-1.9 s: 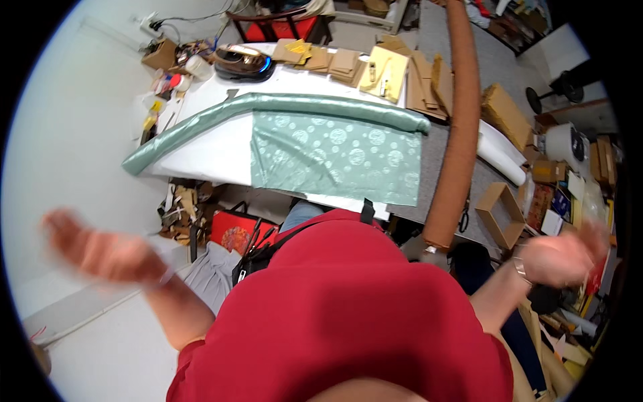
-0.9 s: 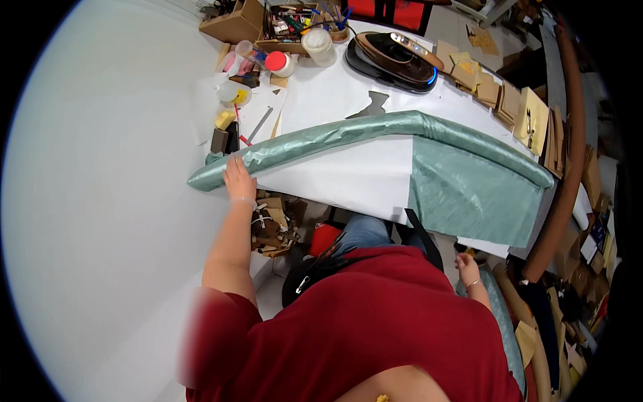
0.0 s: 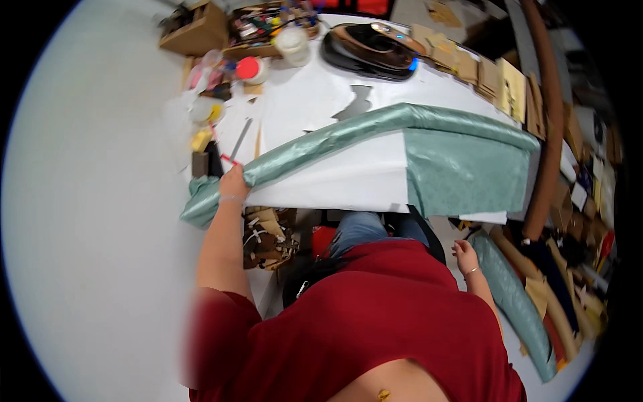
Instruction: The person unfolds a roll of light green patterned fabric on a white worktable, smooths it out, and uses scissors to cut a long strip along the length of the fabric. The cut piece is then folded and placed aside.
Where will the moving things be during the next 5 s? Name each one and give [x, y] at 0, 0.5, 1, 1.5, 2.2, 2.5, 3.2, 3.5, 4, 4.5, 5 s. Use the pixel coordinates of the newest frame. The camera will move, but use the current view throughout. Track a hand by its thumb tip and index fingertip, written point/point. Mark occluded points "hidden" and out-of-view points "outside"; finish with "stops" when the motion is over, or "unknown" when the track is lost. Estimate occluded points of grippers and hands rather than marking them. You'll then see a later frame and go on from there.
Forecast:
roll of light green patterned fabric: [377, 122] [355, 145] [366, 148] [389, 116] [390, 104] [399, 106] [399, 106] [399, 106] [399, 106] [398, 110] [422, 138]
left hand: [248, 183]/[241, 170] [246, 212]/[238, 196] [236, 213]/[232, 200] [229, 205]/[221, 185] [360, 170]/[351, 146] [353, 169]/[345, 146] [344, 172]/[339, 148] [342, 173]/[338, 149] [375, 133]/[381, 105] [307, 150]/[303, 126] [322, 173]/[321, 148]
right hand: [454, 244]/[454, 243] [447, 171]/[451, 154] [430, 138]/[423, 121] [410, 117]/[408, 108] [400, 102]/[403, 85] [450, 142]/[460, 126] [482, 165]/[491, 154] [484, 163]/[491, 151] [469, 160]/[480, 148] [457, 119]/[452, 105] [493, 154]/[485, 131]

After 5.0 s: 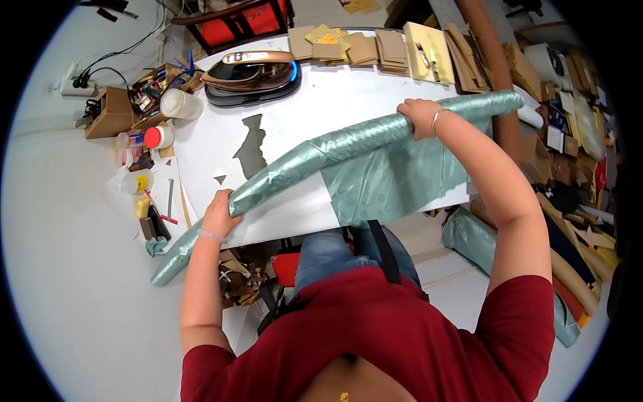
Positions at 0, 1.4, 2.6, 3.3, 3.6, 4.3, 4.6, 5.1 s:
roll of light green patterned fabric: [332, 148] [364, 131] [329, 190] [320, 265] [330, 269] [336, 269] [335, 265] [334, 263]
left hand: [240, 215]/[232, 193] [257, 212]/[235, 188] [203, 279]/[206, 251] [194, 348]/[186, 317] [192, 349]/[187, 324] [193, 350]/[190, 327] [192, 344]/[186, 323] [184, 342]/[180, 318]
right hand: [419, 136]/[403, 113] [430, 119]/[424, 109] [486, 155]/[471, 133] [505, 209]/[489, 187] [501, 223]/[484, 191] [492, 228]/[483, 186] [491, 229]/[484, 194] [481, 233]/[477, 201]

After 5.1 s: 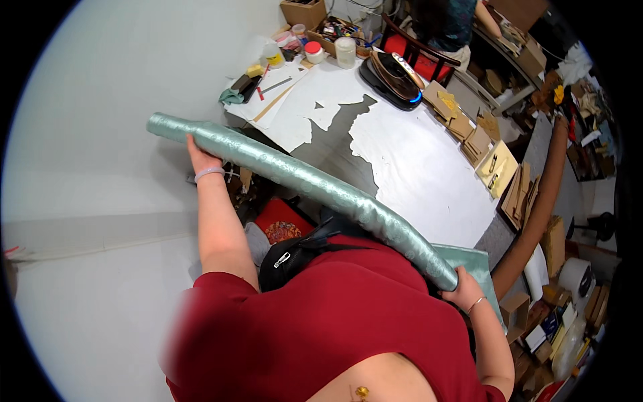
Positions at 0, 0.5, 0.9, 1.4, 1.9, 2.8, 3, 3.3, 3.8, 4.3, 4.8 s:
roll of light green patterned fabric: [337, 196] [348, 200] [360, 202] [395, 157] [355, 193] [330, 203] [331, 201] [344, 156] [362, 126] [375, 122] [390, 125]
left hand: [188, 134]/[202, 127] [189, 138]/[202, 132] [209, 110]/[219, 109] [242, 62]/[243, 69] [141, 137]/[149, 136] [77, 261]/[79, 240] [72, 250]/[78, 230] [132, 135]/[140, 136] [213, 98]/[216, 104] [241, 95]/[244, 100] [257, 90]/[259, 97]
right hand: [441, 296]/[456, 272] [431, 299]/[444, 277] [459, 287]/[468, 265] [491, 262]/[500, 242] [464, 254]/[470, 230] [481, 238]/[486, 214] [476, 236]/[481, 211] [459, 210]/[465, 190] [432, 175]/[442, 162] [431, 165]/[441, 153] [432, 159]/[443, 142]

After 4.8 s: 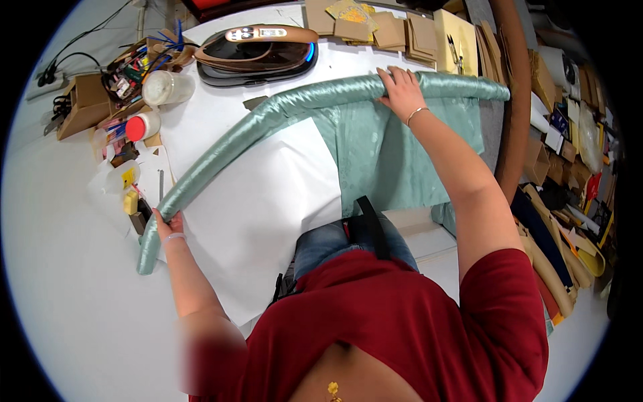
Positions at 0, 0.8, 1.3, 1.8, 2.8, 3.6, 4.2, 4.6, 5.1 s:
roll of light green patterned fabric: [301, 100] [307, 64] [276, 64] [273, 78] [336, 150] [366, 224] [362, 182] [330, 100] [337, 97]
left hand: [153, 210]/[161, 206] [272, 177]/[243, 180] [277, 179]/[244, 178] [279, 195]/[253, 192] [183, 252]/[188, 227] outside/[238, 400] outside [171, 171]/[178, 164] [183, 131]/[192, 133]
right hand: [381, 97]/[380, 69] [442, 168]/[461, 173] [470, 172]/[477, 172] [383, 99]/[376, 70] [468, 179]/[459, 153] [520, 271]/[518, 254] [537, 259]/[537, 235] [486, 144]/[480, 118] [460, 116]/[459, 95]

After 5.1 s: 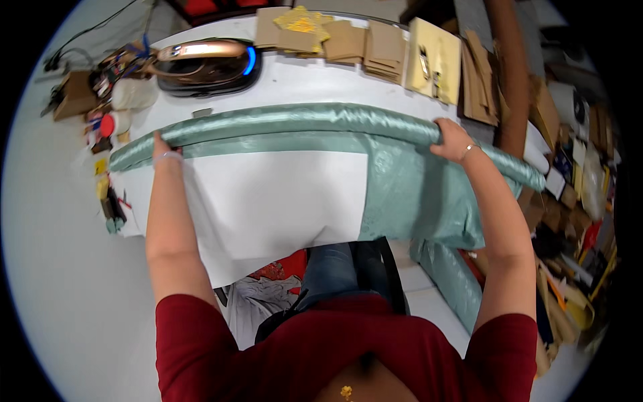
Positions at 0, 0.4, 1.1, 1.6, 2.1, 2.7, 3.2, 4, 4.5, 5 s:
roll of light green patterned fabric: [321, 118] [349, 119] [338, 98] [310, 97] stops
black scissors: hidden hidden hidden hidden [496, 208] [485, 194] [496, 205] [361, 234] [331, 201] [422, 240]
left hand: [153, 131]/[163, 134] [219, 157]/[189, 162] [212, 166]/[185, 165] [262, 186]/[235, 176] [272, 217]/[257, 207] [296, 310]/[283, 302] [258, 311]/[248, 308] [184, 205]/[162, 193] [186, 212]/[164, 201] [216, 177]/[199, 147]
right hand: [433, 145]/[436, 120] [429, 156]/[442, 133] [440, 126]/[440, 106] [457, 179]/[471, 160] [496, 223]/[496, 220] [479, 202]/[485, 202] [489, 214]/[487, 219] [342, 229]/[342, 227] [310, 207]/[313, 211] [401, 236]/[397, 243]

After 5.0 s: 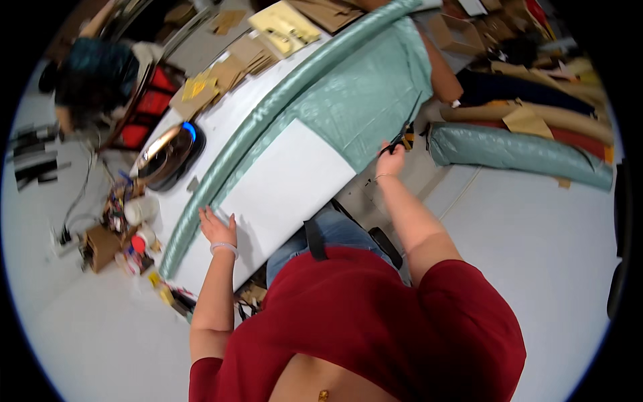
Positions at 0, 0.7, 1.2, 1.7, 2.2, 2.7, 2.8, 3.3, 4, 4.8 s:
roll of light green patterned fabric: [261, 119] [298, 78] [298, 58] [318, 44] [307, 80] [307, 83] [307, 83] [307, 83] [294, 97] [238, 153]
black scissors: [404, 131] [423, 88] [448, 88] [507, 57] [483, 52] [472, 100] [438, 136] [291, 210] [252, 238] [199, 267]
left hand: [233, 214]/[208, 203] [338, 69]/[325, 41] [356, 37]/[344, 15] [399, 3]/outside [377, 22]/outside [216, 220]/[208, 199] [192, 248]/[181, 234] [208, 240]/[191, 228] [195, 213]/[193, 205] [186, 212]/[191, 207]
right hand: [387, 143]/[391, 151] [418, 102]/[423, 100] [440, 86]/[445, 89] [488, 57]/[491, 62] [474, 53]/[481, 56] [453, 99]/[454, 108] [420, 139]/[420, 146] [277, 221]/[279, 224] [243, 247]/[245, 255] [191, 279]/[190, 286]

